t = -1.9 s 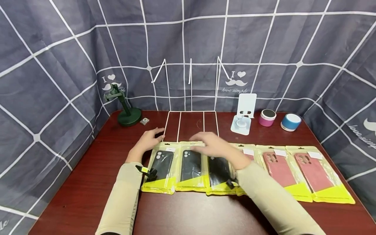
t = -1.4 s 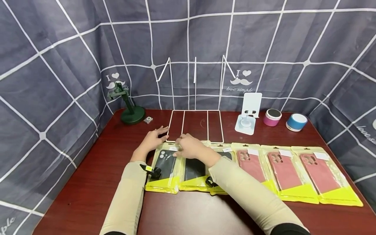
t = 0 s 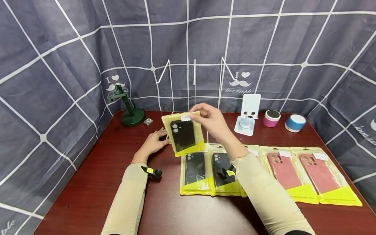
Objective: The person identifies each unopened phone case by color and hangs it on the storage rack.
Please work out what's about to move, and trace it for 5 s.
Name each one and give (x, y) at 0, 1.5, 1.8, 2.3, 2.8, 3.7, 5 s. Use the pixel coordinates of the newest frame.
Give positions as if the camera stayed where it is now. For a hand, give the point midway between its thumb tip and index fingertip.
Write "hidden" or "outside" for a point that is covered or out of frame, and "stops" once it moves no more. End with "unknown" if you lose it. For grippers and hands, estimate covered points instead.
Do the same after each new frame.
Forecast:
black phone case in yellow pouch: (183, 134) (200, 103) (200, 99) (198, 94) (195, 92) stops
right hand: (192, 114) (207, 82) (207, 79) (206, 75) (208, 76) (213, 111) (202, 154)

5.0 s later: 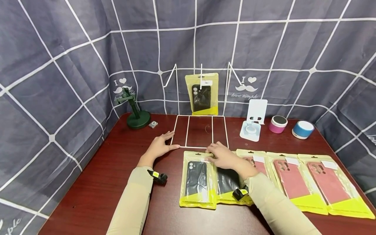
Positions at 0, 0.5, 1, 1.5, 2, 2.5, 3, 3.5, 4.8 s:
black phone case in yellow pouch: (197, 179) (197, 173) (198, 148) (199, 131) (201, 115) (202, 113) (202, 106) (203, 101) (202, 99)
right hand: (207, 158) (205, 148) (213, 130) (213, 111) (214, 93) (212, 91) (212, 88) (212, 83) (220, 86)

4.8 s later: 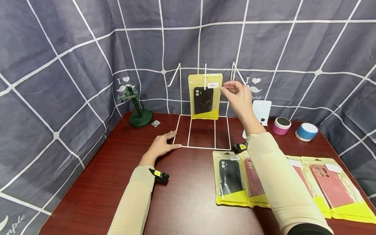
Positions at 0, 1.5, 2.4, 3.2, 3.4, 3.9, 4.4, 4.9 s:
black phone case in yellow pouch: (231, 178) (231, 178) (230, 179) (227, 171) (227, 169) (224, 163) (220, 146) (211, 126)
right hand: (224, 86) (235, 154) (237, 157) (236, 148) (237, 145) (236, 139) (235, 128) (224, 106)

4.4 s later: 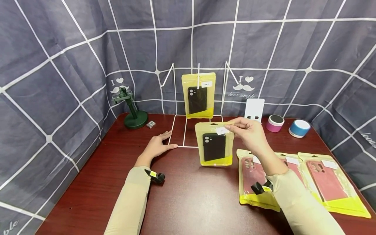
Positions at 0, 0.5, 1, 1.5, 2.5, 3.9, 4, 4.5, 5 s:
black phone case in yellow pouch: (214, 144) (205, 125) (200, 111) (201, 107) (200, 102) stops
pink phone case in yellow pouch: (255, 178) (255, 178) (255, 178) (255, 178) (255, 178) (255, 178) (257, 178) (256, 174) (257, 166)
right hand: (228, 127) (217, 105) (212, 90) (211, 87) (212, 83) (261, 154) (263, 156) (265, 153) (270, 142)

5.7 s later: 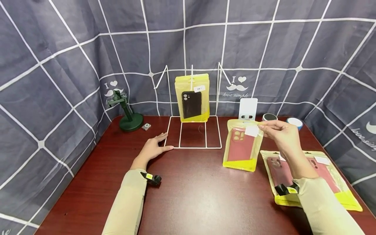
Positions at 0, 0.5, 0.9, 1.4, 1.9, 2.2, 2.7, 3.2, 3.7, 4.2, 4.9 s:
pink phone case in yellow pouch: (243, 146) (234, 122) (231, 109) (230, 105) (224, 97) stops
right hand: (262, 125) (253, 99) (250, 85) (247, 83) (242, 78) (241, 76) (242, 78) (249, 85) (258, 99) (278, 143) (286, 154)

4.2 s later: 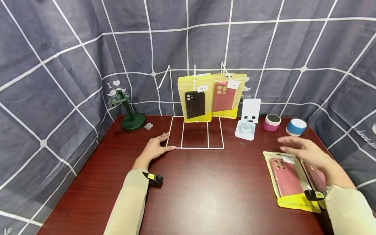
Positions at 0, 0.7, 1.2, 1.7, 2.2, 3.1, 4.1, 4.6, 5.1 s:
pink phone case in yellow pouch: (288, 180) (288, 180) (286, 180) (286, 180) (280, 153) (234, 110) (228, 99) stops
right hand: (282, 144) (290, 156) (290, 156) (290, 154) (296, 131) (252, 86) (244, 80) (253, 83) (298, 139)

